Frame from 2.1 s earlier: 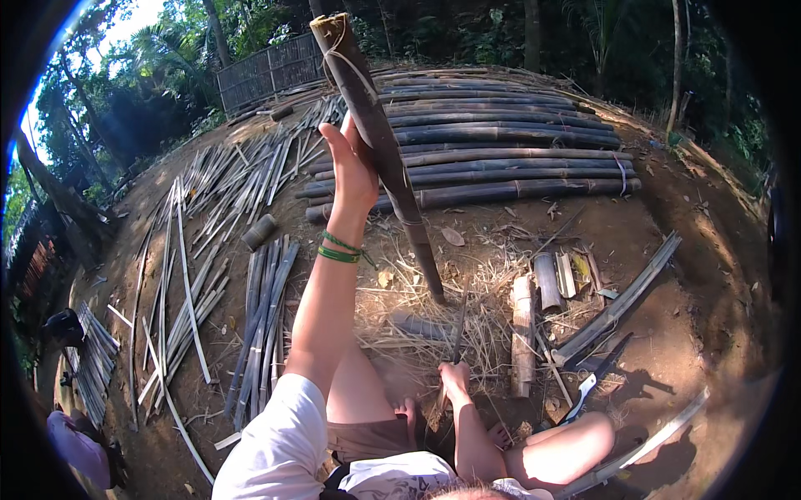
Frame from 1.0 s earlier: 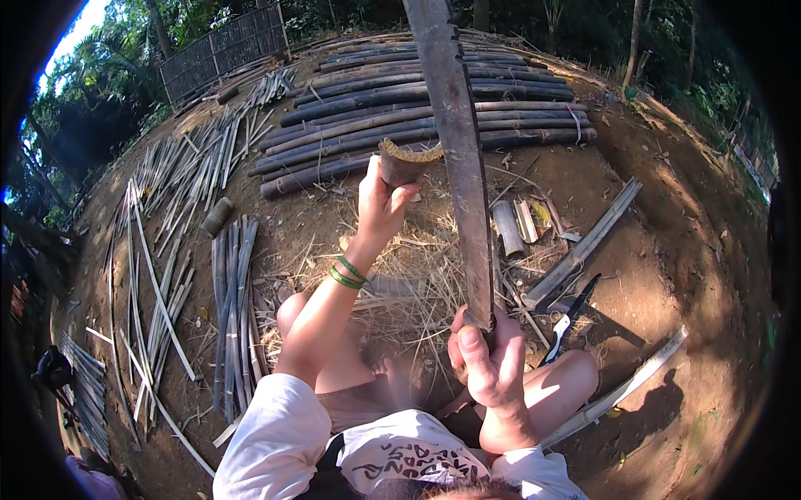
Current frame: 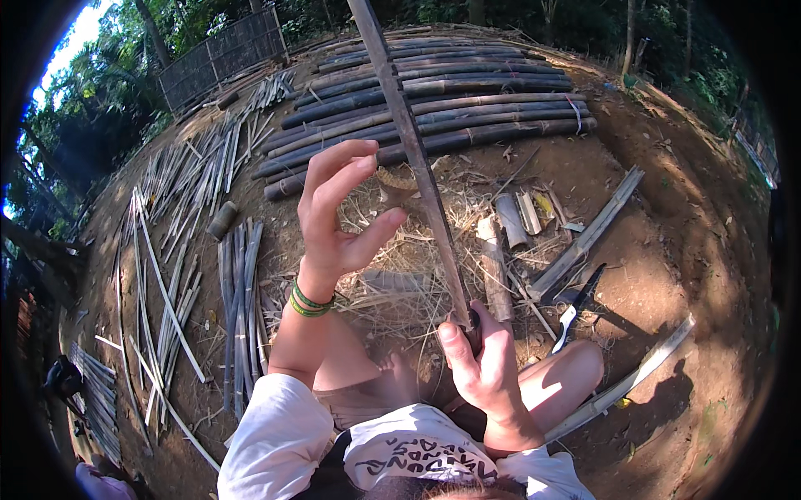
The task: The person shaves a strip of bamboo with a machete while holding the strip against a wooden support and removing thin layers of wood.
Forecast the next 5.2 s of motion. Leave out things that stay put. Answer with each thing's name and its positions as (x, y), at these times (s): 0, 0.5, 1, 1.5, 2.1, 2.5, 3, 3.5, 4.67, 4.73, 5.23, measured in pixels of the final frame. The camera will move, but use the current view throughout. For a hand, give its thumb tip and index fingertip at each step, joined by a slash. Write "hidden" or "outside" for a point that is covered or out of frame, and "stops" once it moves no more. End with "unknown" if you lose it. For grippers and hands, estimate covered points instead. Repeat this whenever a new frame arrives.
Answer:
machete: (422, 181) (405, 200) (409, 211) (421, 221) (425, 223) (428, 222) (441, 209) (461, 195) (436, 154) (435, 147) (425, 144)
long split bamboo piece: (398, 190) (396, 187) (397, 212) (416, 222) (416, 218) (421, 213) (406, 130) stops
left hand: (406, 210)/(374, 154) (389, 217)/(401, 199) (395, 228)/(391, 198) (406, 240)/(418, 213) (405, 240)/(424, 218) (408, 236)/(425, 213) (398, 234)/(406, 195) (581, 90)/outside outside outside outside
right hand: (435, 342)/(455, 305) (428, 348)/(448, 344) (441, 367)/(457, 340) (443, 367)/(463, 365) (451, 367)/(471, 353) (452, 360)/(471, 363) (453, 362)/(481, 326) (462, 342)/(482, 333) (438, 251)/(451, 270) (443, 247)/(456, 270) (436, 227)/(454, 258)

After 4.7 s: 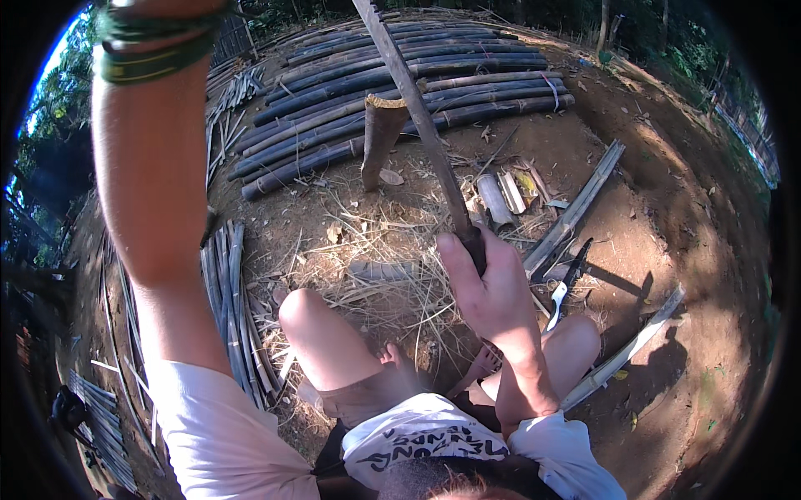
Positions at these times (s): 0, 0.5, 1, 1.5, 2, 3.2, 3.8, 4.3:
machete: (429, 137) (420, 135) (436, 133) (434, 110) (413, 116) (264, 55) (306, 39) (326, 47)
wooden log mallet: hidden hidden hidden hidden hidden (484, 259) (540, 31) (478, 50)
left hand: outside outside outside outside outside (248, 92)/(238, 95) (278, 87)/(255, 100) (311, 83)/(284, 91)
right hand: (445, 240)/(458, 261) (437, 219)/(456, 249) (447, 215)/(456, 239) (436, 169)/(439, 197) (409, 183)/(421, 211) (479, 294)/(509, 279) (525, 97)/(555, 73) (502, 106)/(531, 69)

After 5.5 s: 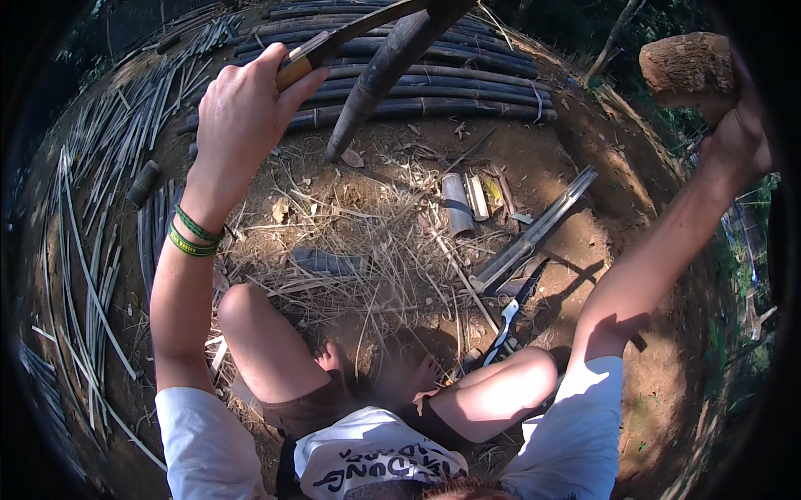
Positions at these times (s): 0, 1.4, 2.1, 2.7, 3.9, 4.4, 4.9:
machete: (350, 30) (327, 69) (330, 90) (357, 119) (367, 178) (358, 181) (368, 236)
long split bamboo piece: (376, 77) (376, 77) (376, 77) (376, 77) (360, 113) (360, 140) (324, 141)
wooden log mallet: (701, 77) (559, 51) (439, 112) (450, 277) (439, 273) stops
left hand: (328, 77)/(288, 77) (299, 106)/(271, 105) (308, 127)/(285, 129) (367, 151)/(355, 161) outside outside unknown
right hand: (692, 46)/(708, 46) (518, 66)/(534, 54) (424, 157)/(433, 151) (437, 287)/(466, 285) (356, 238)/(368, 235) (359, 217)/(362, 222) (370, 264)/(388, 259)

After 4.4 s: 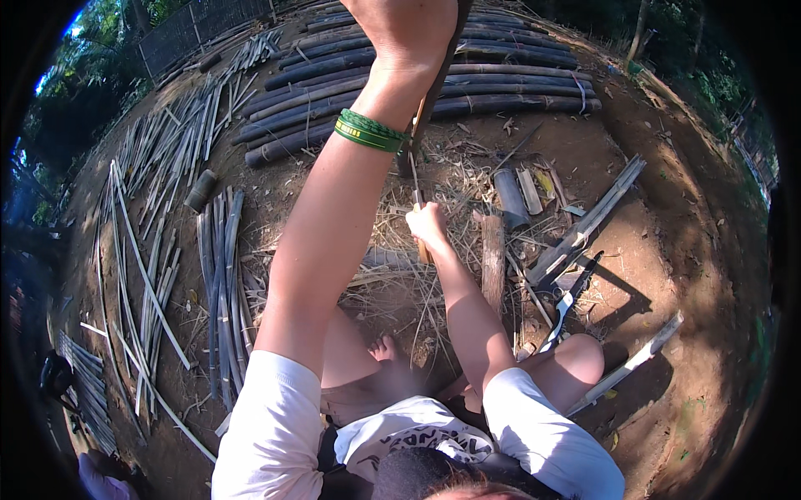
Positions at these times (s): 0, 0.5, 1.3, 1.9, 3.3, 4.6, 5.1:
machete: (416, 181) (427, 232) (423, 238) (458, 248) (367, 195) (328, 226) (280, 248)
long split bamboo piece: (407, 137) (376, 135) (382, 160) (347, 137) hidden (333, 270) (334, 290)
left hand: outside outside/(273, 21) (266, 187)/(262, 224) (261, 57)/(261, 96) unknown
right hand: (419, 216)/(421, 221) (429, 260)/(446, 254) (424, 276)/(434, 277) (457, 275)/(466, 281) (363, 266)/(382, 271) (389, 321)/(403, 327) (382, 327)/(391, 324)

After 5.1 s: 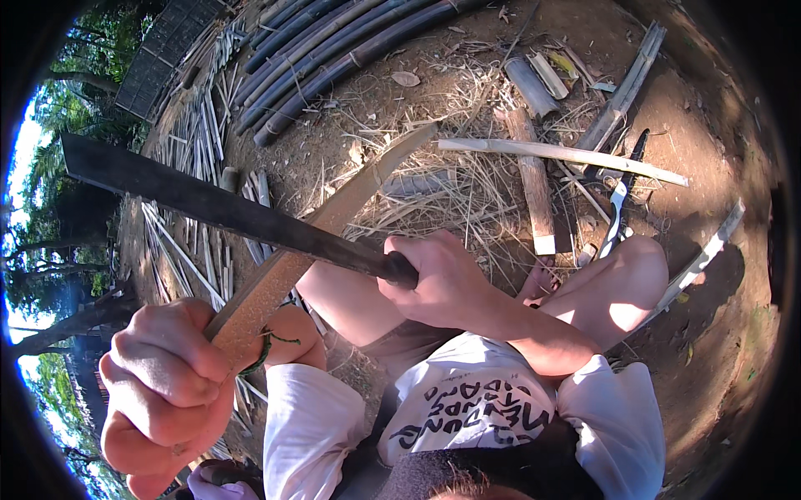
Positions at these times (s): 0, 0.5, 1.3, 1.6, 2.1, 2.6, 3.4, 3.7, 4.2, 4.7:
machete: (263, 225) (356, 179) (402, 157) (376, 175) (283, 219) (247, 249) (261, 241) (282, 230) (367, 189) (379, 183)
long split bamboo piece: (294, 256) (326, 239) (316, 233) (269, 236) (246, 243) (209, 254) (247, 264) (258, 267) (284, 263) (267, 256)
left hand: (163, 497)/(173, 434) outside/(202, 443) (159, 493)/(175, 425) (87, 448)/(89, 386) unknown
right hand: (390, 269)/(402, 262) (418, 260)/(432, 263) (438, 229)/(448, 229) (423, 237)/(436, 238) (376, 259)/(386, 257) (368, 276)/(378, 275) (377, 281)/(389, 281) (374, 275)/(389, 277) (406, 263)/(419, 268) (421, 229)/(431, 231)

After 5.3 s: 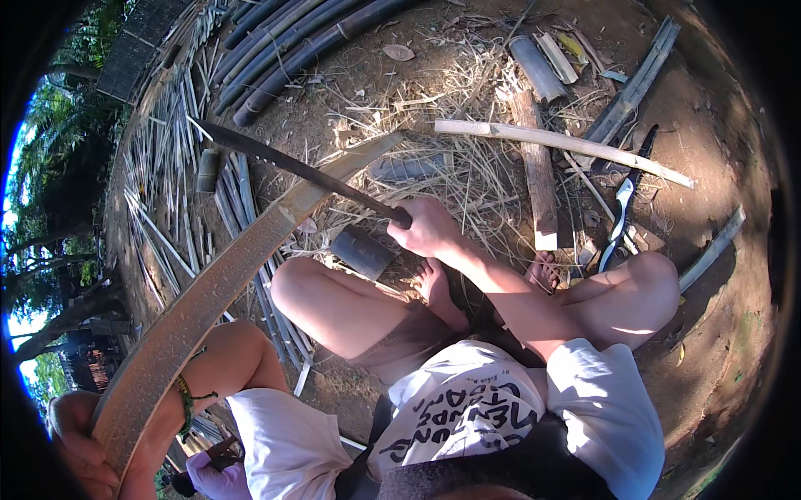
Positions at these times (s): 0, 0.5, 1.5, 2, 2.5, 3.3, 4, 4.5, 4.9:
machete: (319, 179) (363, 161) (415, 166) (366, 154) (362, 151) (269, 218) (329, 198) (383, 157) (408, 173)
long split bamboo piece: hidden hidden hidden hidden (201, 234) (230, 289) (234, 290) (246, 269) (243, 253)
right hand: (400, 221)/(408, 219) (417, 206)/(423, 207) (424, 207)/(432, 212) (407, 206)/(415, 207) (389, 211)/(401, 215) (353, 313)/(362, 305) (372, 275)/(387, 277) (409, 227)/(422, 233) (415, 212)/(424, 219)

